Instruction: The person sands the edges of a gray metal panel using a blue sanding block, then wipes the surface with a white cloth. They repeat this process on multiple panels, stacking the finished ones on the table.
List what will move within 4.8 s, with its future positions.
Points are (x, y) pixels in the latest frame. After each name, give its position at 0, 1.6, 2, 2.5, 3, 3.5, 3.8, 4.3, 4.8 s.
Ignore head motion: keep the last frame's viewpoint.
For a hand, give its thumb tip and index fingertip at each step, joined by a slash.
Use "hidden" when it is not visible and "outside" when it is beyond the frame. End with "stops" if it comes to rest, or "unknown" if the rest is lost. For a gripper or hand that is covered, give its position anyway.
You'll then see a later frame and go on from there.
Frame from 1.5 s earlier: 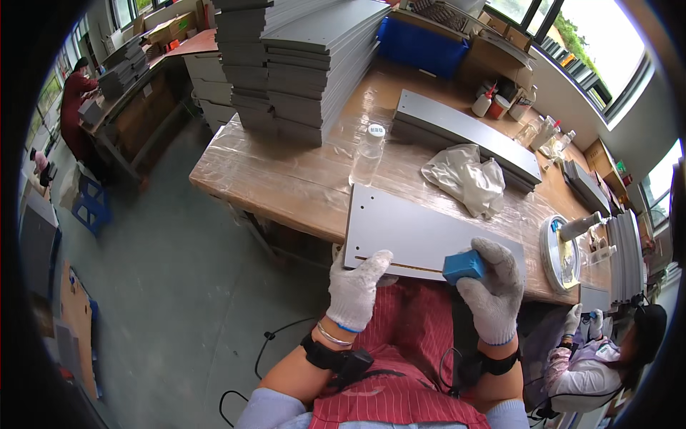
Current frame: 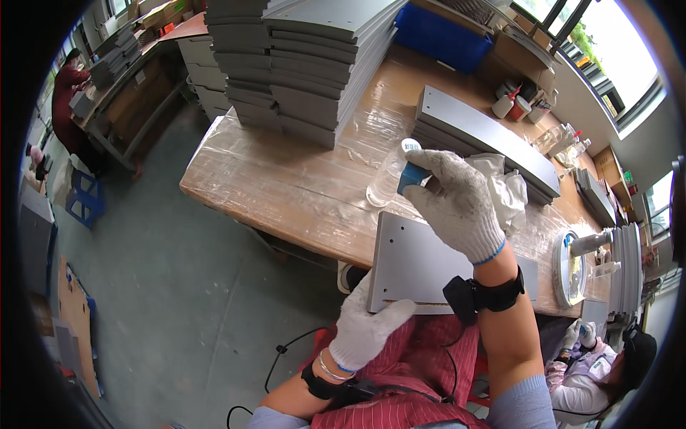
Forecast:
blue sanding block: (413, 178) (514, 245) (537, 253) (547, 264) (550, 311) (516, 312) (531, 310) (521, 341) (480, 409)
gray grooved panel: (434, 268) (439, 286) (437, 288) (435, 287) (431, 282) (446, 277) (459, 273) (486, 297) (504, 320)
left hand: (406, 302)/(398, 269) (347, 273)/(347, 251) (333, 275)/(329, 255) (325, 272)/(319, 252) (322, 268)/(315, 253) (347, 268)/(347, 254) (361, 277)/(360, 257) (405, 313)/(410, 291) (444, 334)/(451, 304)
right hand: (410, 189)/(408, 159) (500, 249)/(502, 241) (529, 256)/(529, 254) (539, 265)/(542, 260) (539, 316)/(546, 310) (495, 316)/(511, 309) (509, 312)/(524, 307) (487, 341)/(515, 330) (447, 393)/(474, 384)

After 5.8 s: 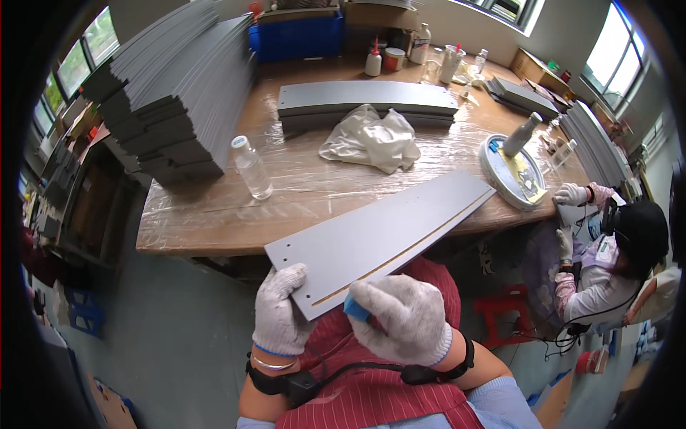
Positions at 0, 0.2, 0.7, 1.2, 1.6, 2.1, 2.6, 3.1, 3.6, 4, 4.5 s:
blue sanding block: (356, 307) (360, 300) (455, 215) (427, 227) (510, 193) (519, 190) stops
gray grooved panel: (386, 236) (389, 228) (388, 226) (383, 232) (382, 233) (366, 246) (352, 251) (376, 233) (368, 239) (345, 240) (361, 232)
white cloth: (371, 139) (371, 139) (371, 139) (371, 139) (371, 139) (371, 139) (359, 164) (273, 246) (499, 236) (431, 195) (235, 281)
left hand: (298, 272)/(310, 249) (287, 269)/(301, 251) (266, 259)/(279, 247) (246, 266)/(262, 258) (243, 268)/(253, 263) (243, 271)/(249, 267) (238, 275)/(249, 269) (259, 265)/(258, 253) (244, 261)/(253, 257) (235, 265)/(265, 260) (215, 288)/(234, 272)
right hand: (358, 312)/(353, 283) (360, 308)/(357, 274) (449, 221)/(461, 203) (422, 235)/(433, 212) (507, 195)/(516, 187) (459, 159)/(471, 145) (387, 161)/(388, 153) (276, 281)/(264, 242) (507, 229)/(511, 228) (430, 212)/(444, 187) (245, 308)/(237, 291)

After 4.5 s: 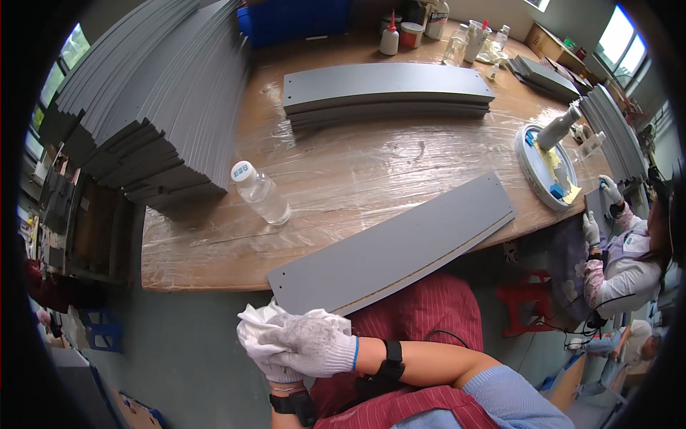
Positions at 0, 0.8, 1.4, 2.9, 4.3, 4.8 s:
gray grooved panel: (397, 249) (366, 277) (399, 253) outside (162, 47) (165, 51)
white cloth: (263, 327) (411, 219) (501, 226) (459, 157) stops
left hand: (240, 333)/(257, 307) (265, 307)/(275, 298) (300, 307)/(302, 290) (280, 324)/(259, 267) (147, 117)/(132, 117) (279, 116)/(264, 77)
right hand: (281, 359)/(267, 338) (438, 209)/(442, 186) (525, 219)/(527, 207) unknown

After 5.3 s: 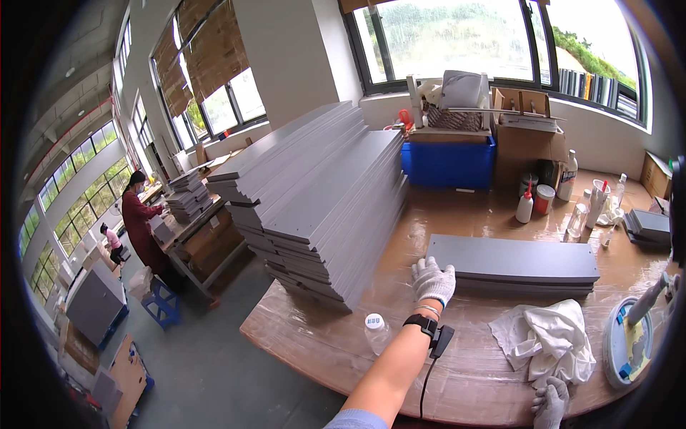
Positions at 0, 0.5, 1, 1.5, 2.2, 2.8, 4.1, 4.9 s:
gray grooved panel: (512, 258) (523, 269) (527, 331) (504, 394) (477, 398) (476, 395) (459, 403) (459, 403)
white cloth: (544, 340) (544, 340) (568, 396) (403, 391) outside outside (564, 379) (560, 368)
clear plastic bottle with white cap: (377, 335) (377, 335) (377, 335) (377, 335) (377, 335) (377, 335) (427, 368) (385, 320)
left hand: (449, 267)/(428, 259) (468, 290)/(469, 290) (413, 375)/(418, 360) (365, 402)/(373, 395) (366, 408)/(373, 408) (330, 383)/(362, 399) (415, 369)/(427, 356) (357, 348)/(346, 325)
right hand: (550, 386)/(549, 377) (551, 344)/(574, 327) (568, 402)/(579, 385) (396, 423)/(403, 397) unknown

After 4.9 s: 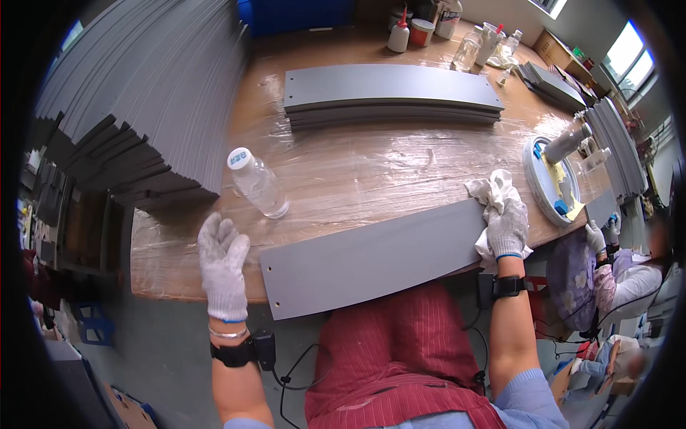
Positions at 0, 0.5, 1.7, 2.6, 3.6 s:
gray grooved panel: (381, 257) (381, 257) (392, 244) (416, 227) (416, 227)
white cloth: (493, 202) (368, 250) (545, 244) (527, 221) (526, 216)
clear plastic bottle with white cap: (259, 186) (259, 186) (259, 186) (342, 161) (437, 161)
left hand: (243, 239)/(217, 216) (238, 322)/(236, 312) (275, 304)/(258, 285) (323, 192)/(328, 152) (411, 187)/(413, 148)
right hand: (485, 208)/(496, 198) (371, 272)/(380, 246) (542, 256)/(551, 235) (526, 231)/(532, 225) (525, 226)/(533, 218)

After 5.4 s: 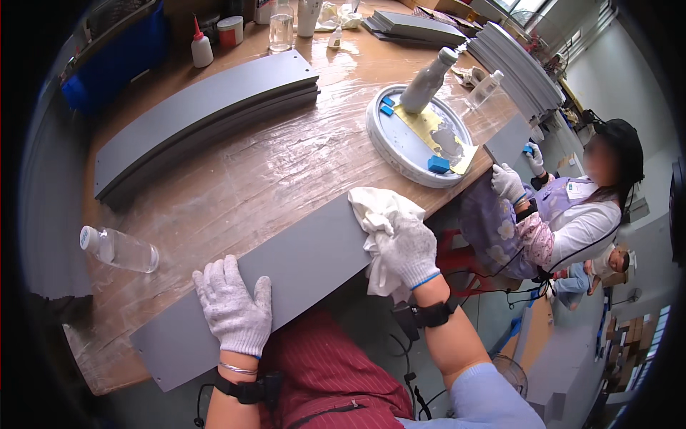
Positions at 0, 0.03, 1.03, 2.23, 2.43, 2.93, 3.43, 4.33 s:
gray grooved panel: (284, 277) (284, 277) (278, 279) (253, 286) (250, 292) (273, 277) (263, 279) (242, 299)
white cloth: (381, 220) (383, 215) (359, 227) (179, 311) (189, 413) (196, 327) (461, 261) (350, 226)
left hand: (263, 283)/(230, 257) (262, 283)/(229, 257) (246, 283)/(229, 258) (155, 389)/(165, 371) (147, 395)/(159, 378) (170, 367)/(149, 345) (161, 379)/(146, 359) (150, 358)/(146, 344)
right hand: (381, 232)/(391, 222) (379, 228)/(389, 219) (333, 254)/(348, 243) (189, 339)/(181, 312) (202, 425)/(198, 411) (212, 356)/(208, 336) (465, 244)/(468, 238) (355, 237)/(365, 222)

